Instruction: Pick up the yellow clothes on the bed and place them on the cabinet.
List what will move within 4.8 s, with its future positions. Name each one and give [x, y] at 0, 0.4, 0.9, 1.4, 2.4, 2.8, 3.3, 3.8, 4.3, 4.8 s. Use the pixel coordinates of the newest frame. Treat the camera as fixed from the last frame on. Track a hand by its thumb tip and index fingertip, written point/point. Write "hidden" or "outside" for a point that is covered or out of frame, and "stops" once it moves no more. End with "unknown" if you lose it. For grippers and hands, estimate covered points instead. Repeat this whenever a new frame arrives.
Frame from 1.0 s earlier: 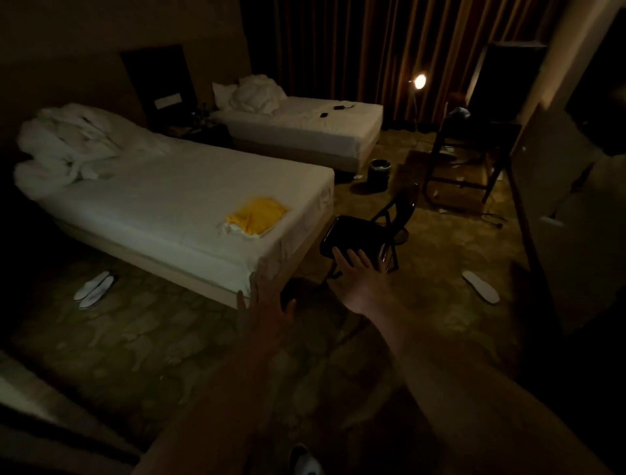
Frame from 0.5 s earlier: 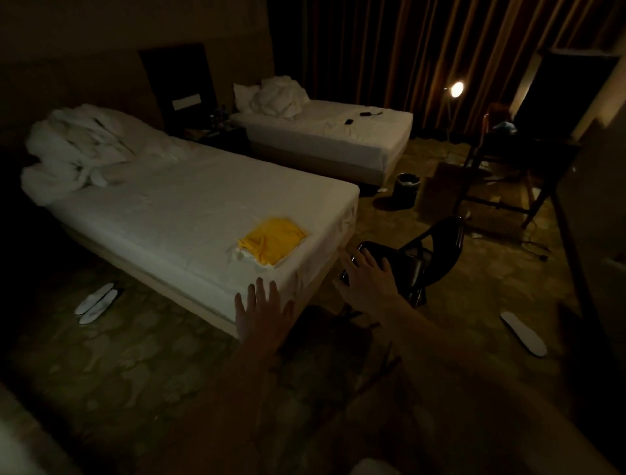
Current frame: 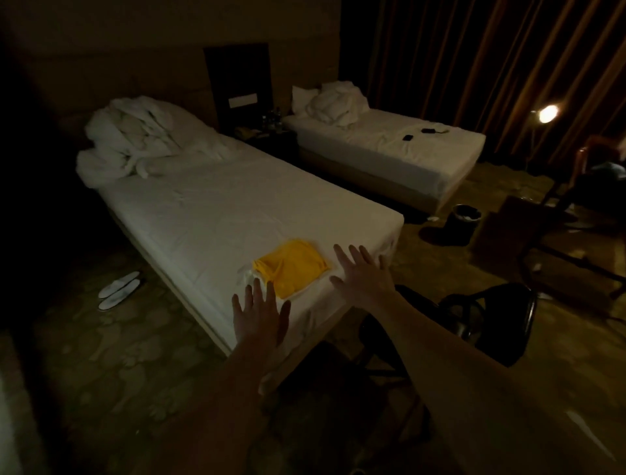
folded yellow clothes: [291, 267] [291, 267] [291, 267] [291, 267] [285, 257] [261, 229] [208, 226] [165, 382] outside hidden
left hand: [289, 300]/[269, 279] [290, 262]/[270, 251] [265, 232]/[248, 228] [267, 251]/[246, 254] [274, 257]/[269, 260] [246, 230]/[239, 237] [196, 231]/[167, 251] [164, 412]/outside outside unknown
right hand: [330, 273]/[337, 241] [326, 232]/[328, 208] [289, 210]/[290, 195] [291, 228]/[296, 218] [290, 246]/[290, 246] [267, 213]/[266, 215] [210, 203]/[202, 206] [151, 333]/[121, 338] outside unknown

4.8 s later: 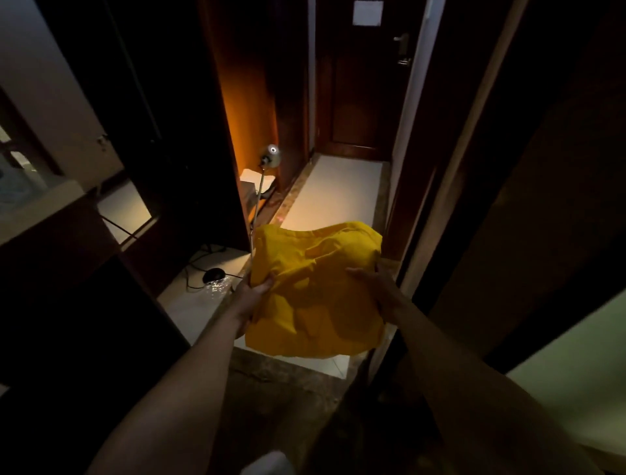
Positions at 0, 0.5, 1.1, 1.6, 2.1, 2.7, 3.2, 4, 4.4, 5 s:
folded yellow clothes: [315, 291] [295, 217] [312, 171] [319, 133] [309, 106] [311, 97] [298, 96] [265, 115] [261, 132] [255, 166]
left hand: [280, 273]/[265, 265] [269, 199]/[260, 200] [289, 154]/[283, 158] [299, 121]/[292, 124] [292, 96]/[285, 105] [295, 88]/[285, 99] [283, 93]/[273, 101] [256, 120]/[250, 125] [253, 137]/[251, 141] [246, 172]/[246, 176]
right hand: [346, 269]/[354, 257] [318, 202]/[325, 197] [329, 155]/[342, 158] [334, 119]/[343, 123] [321, 91]/[327, 98] [319, 83]/[323, 87] [304, 82]/[304, 84] [265, 103]/[264, 107] [259, 123]/[261, 128] [256, 159]/[257, 159]

